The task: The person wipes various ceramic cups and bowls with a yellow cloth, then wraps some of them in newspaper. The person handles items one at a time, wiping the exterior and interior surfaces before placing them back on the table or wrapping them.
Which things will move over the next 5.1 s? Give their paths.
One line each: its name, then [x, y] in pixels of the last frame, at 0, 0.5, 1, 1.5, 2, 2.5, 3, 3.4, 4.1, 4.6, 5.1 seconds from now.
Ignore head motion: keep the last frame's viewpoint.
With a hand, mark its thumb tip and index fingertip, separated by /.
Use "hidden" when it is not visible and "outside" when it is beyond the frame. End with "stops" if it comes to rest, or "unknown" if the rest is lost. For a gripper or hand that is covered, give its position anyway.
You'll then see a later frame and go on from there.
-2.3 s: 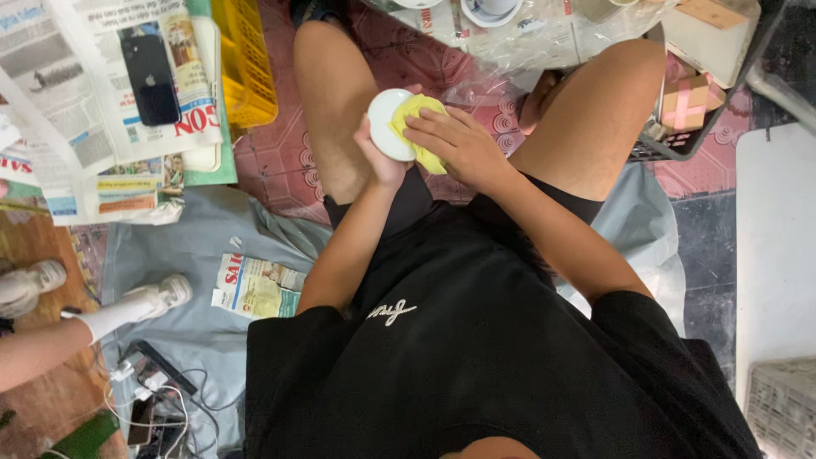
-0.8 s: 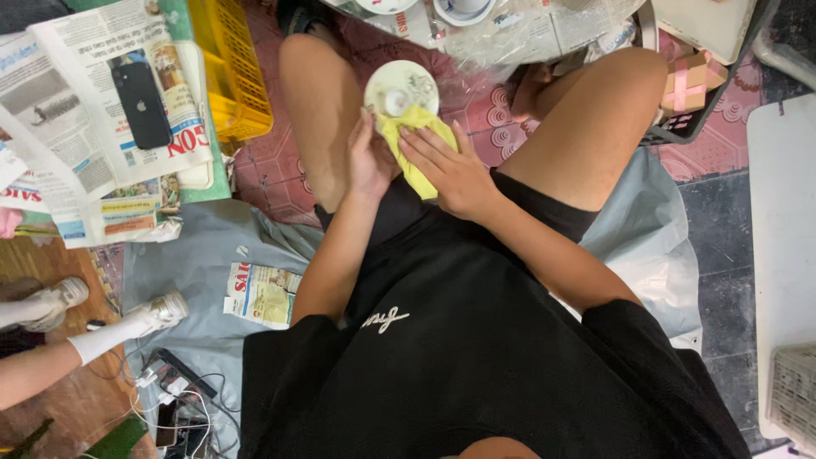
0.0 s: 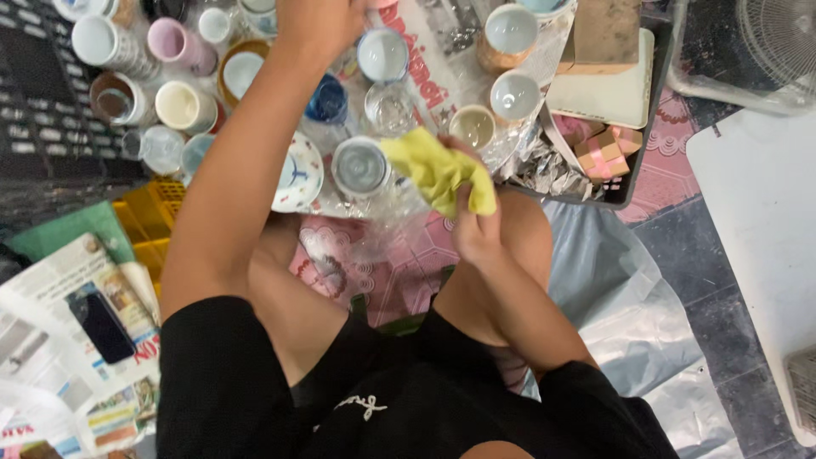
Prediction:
yellow cloth: [441, 172] [446, 156] [437, 162] [431, 173] [454, 217] [393, 379] [366, 317] [380, 318] [403, 308] [413, 309] [418, 314]
cream ribbed cup: [472, 128] [472, 128] [472, 128] [467, 131] [374, 279] [375, 333] [353, 282] [362, 308] [379, 276] [379, 296] [384, 297]
right hand: [466, 184]/[458, 147] [471, 163]/[460, 130] [465, 169]/[447, 138] [470, 186]/[454, 160] [457, 256]/[462, 227] [408, 403]/[384, 371] [369, 332]/[363, 314] [382, 327]/[374, 316] [403, 312]/[392, 305] [405, 313]/[396, 308] [405, 317]/[399, 312]

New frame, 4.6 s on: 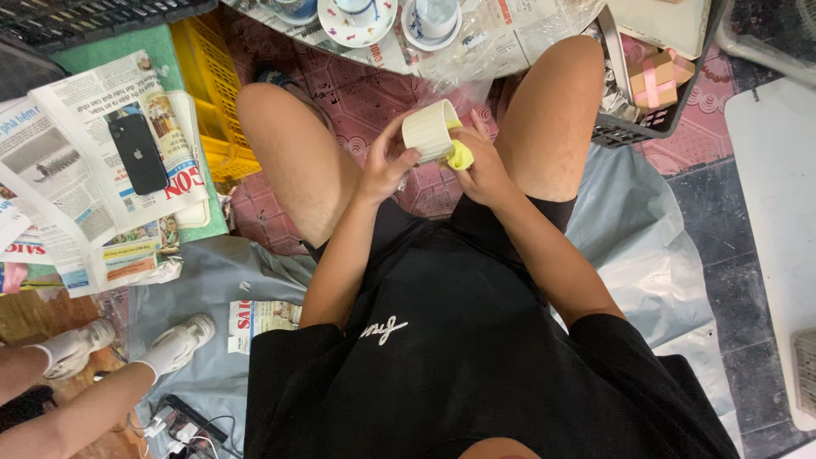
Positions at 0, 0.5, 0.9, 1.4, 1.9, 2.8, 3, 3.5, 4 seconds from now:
yellow cloth: [459, 154] [464, 157] [467, 157] [473, 140] [437, 156] [461, 145] [453, 162] [461, 150] [471, 150]
left hand: [420, 151]/[416, 113] [396, 132]/[433, 133] [410, 135]/[435, 131] [444, 160]/[425, 103] [401, 122]/[433, 133] [428, 150]/[425, 108] [401, 128]/[440, 137] [439, 155]/[430, 113] [425, 147]/[431, 110]
right hand: [449, 160]/[443, 149] [450, 160]/[446, 151] [453, 159]/[449, 151] [453, 144]/[455, 138] [444, 162]/[438, 150] [459, 145]/[454, 134] [457, 156]/[450, 145] [464, 146]/[458, 135] [473, 142]/[466, 133]

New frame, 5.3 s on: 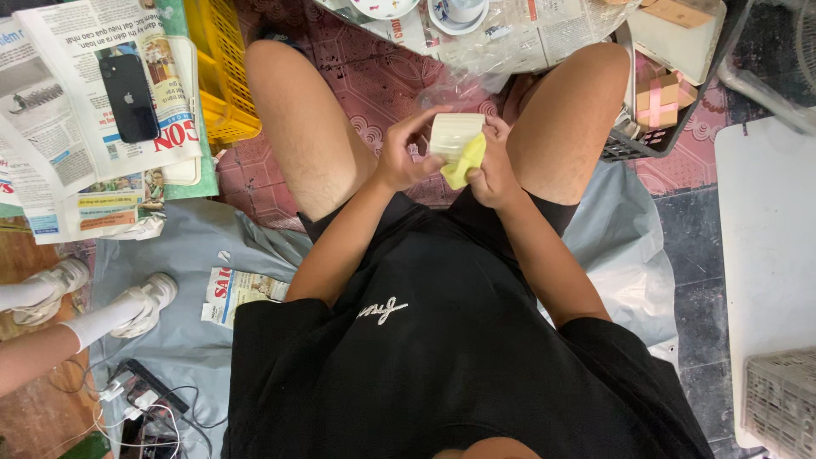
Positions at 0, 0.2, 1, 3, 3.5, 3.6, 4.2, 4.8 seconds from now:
yellow cloth: [464, 161] [436, 169] [469, 146] outside outside outside outside outside
cream ribbed cup: [455, 136] [439, 133] [456, 121] outside outside outside hidden hidden
orange patterned cup with white interior: hidden hidden hidden outside outside outside outside [428, 54]
left hand: [441, 156]/[445, 108] [415, 126]/[435, 119] [450, 151]/[442, 111] outside unknown
right hand: [468, 168]/[452, 136] [441, 175]/[438, 155] [471, 147]/[465, 140] outside outside outside outside [466, 52]/[466, 2]

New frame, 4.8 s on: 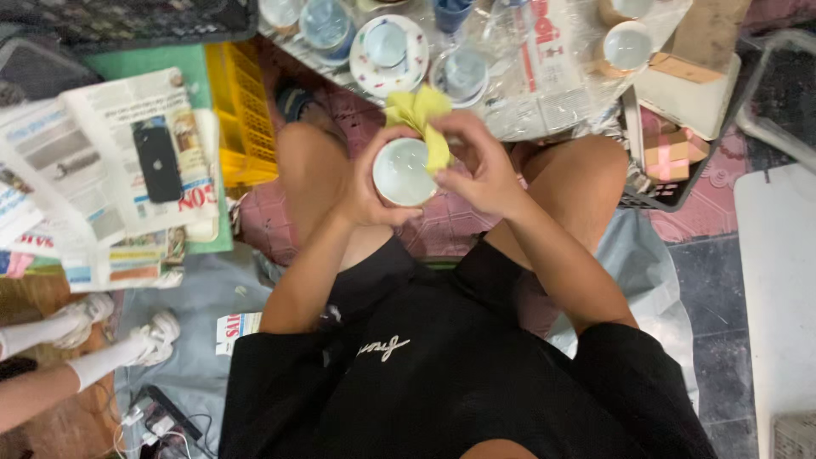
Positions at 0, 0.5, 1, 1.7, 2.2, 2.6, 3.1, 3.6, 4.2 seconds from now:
yellow cloth: [422, 119] [382, 198] [410, 192] [428, 199] [408, 196] [409, 191] [424, 178] [428, 174] [431, 176]
orange patterned cup with white interior: [405, 172] [395, 183] [386, 193] [419, 193] [396, 190] [393, 189] [405, 175] stops
left hand: [416, 213]/[412, 136] [404, 230]/[390, 164] [388, 210]/[396, 164] [407, 182]/[428, 170] [377, 162]/[416, 167] [383, 180]/[404, 160] [365, 164]/[408, 156] [389, 192]/[408, 157] [416, 218]/[394, 154]
right hand: [442, 173]/[439, 131] [412, 238]/[407, 227] [410, 229]/[401, 216] [413, 223]/[421, 213] [405, 228]/[409, 215] [405, 225]/[411, 214] [416, 214]/[419, 204] [423, 210]/[424, 201] [424, 210]/[426, 204]

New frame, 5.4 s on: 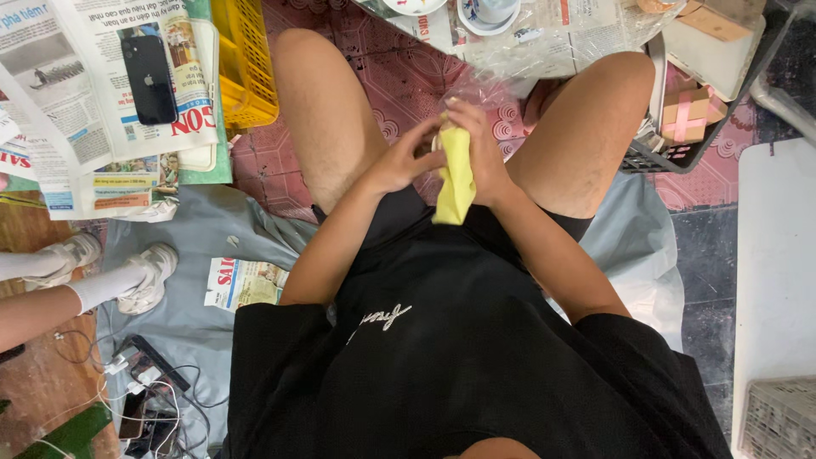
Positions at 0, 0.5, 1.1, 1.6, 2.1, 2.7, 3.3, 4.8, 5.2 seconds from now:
yellow cloth: [454, 175] [475, 133] [482, 118] [463, 159] [468, 160] [478, 128] [512, 103] [596, 125] [553, 141]
orange patterned cup with white interior: [440, 144] [454, 136] [459, 135] [448, 142] [448, 143] [458, 129] [466, 126] hidden hidden
orange patterned cup with white interior: outside outside outside outside outside outside outside outside [672, 14]
left hand: [445, 155]/[450, 125] [456, 163]/[464, 119] [464, 164]/[465, 104] [446, 144]/[456, 121] [459, 160]/[460, 117] [467, 166]/[459, 106] [473, 162]/[456, 98] [608, 41]/[607, 12] [637, 39]/[630, 24]
right hand: [435, 169]/[453, 117] [453, 143]/[475, 83] [459, 138]/[472, 91] [434, 156]/[463, 92] [444, 153]/[462, 120] [463, 132]/[478, 85] [509, 101]/[488, 78] [597, 118]/[611, 103] [549, 141]/[564, 131]

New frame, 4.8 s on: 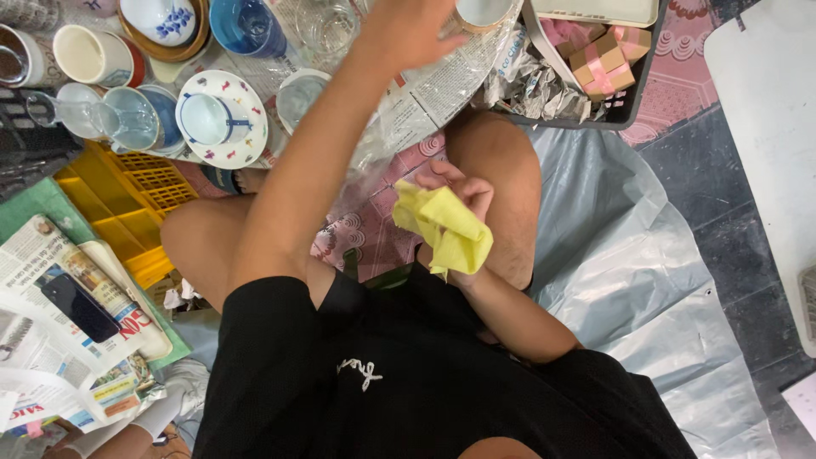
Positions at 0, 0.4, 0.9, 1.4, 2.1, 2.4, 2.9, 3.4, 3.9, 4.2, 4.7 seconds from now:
yellow cloth: [442, 227] [425, 226] [385, 224] [324, 233] [358, 200] [324, 247] [341, 241] [341, 245] [341, 222] [346, 216] [357, 223]
orange patterned cup with white interior: [482, 11] [493, 28] [310, 236] [281, 278] [296, 295] [299, 292] [299, 291] [302, 272] [335, 228] [338, 221] [342, 225]
left hand: [461, 43]/[445, 12] [484, 40]/[469, 28] [322, 220]/[307, 212] [303, 266]/[307, 258] [264, 283]/[291, 272] [273, 274]/[291, 263] [282, 278]/[298, 269] [275, 265]/[281, 246] [317, 228]/[347, 200] [337, 241]/[338, 194] [327, 238]/[346, 202]
right hand: [435, 230]/[455, 185] [420, 229]/[432, 210] [397, 206]/[410, 189] [349, 202]/[344, 198] [357, 183]/[366, 145] [359, 239]/[339, 243] [350, 257]/[336, 240] [348, 264]/[340, 250] [352, 260]/[340, 248] [362, 256]/[353, 242] [367, 252]/[355, 242]

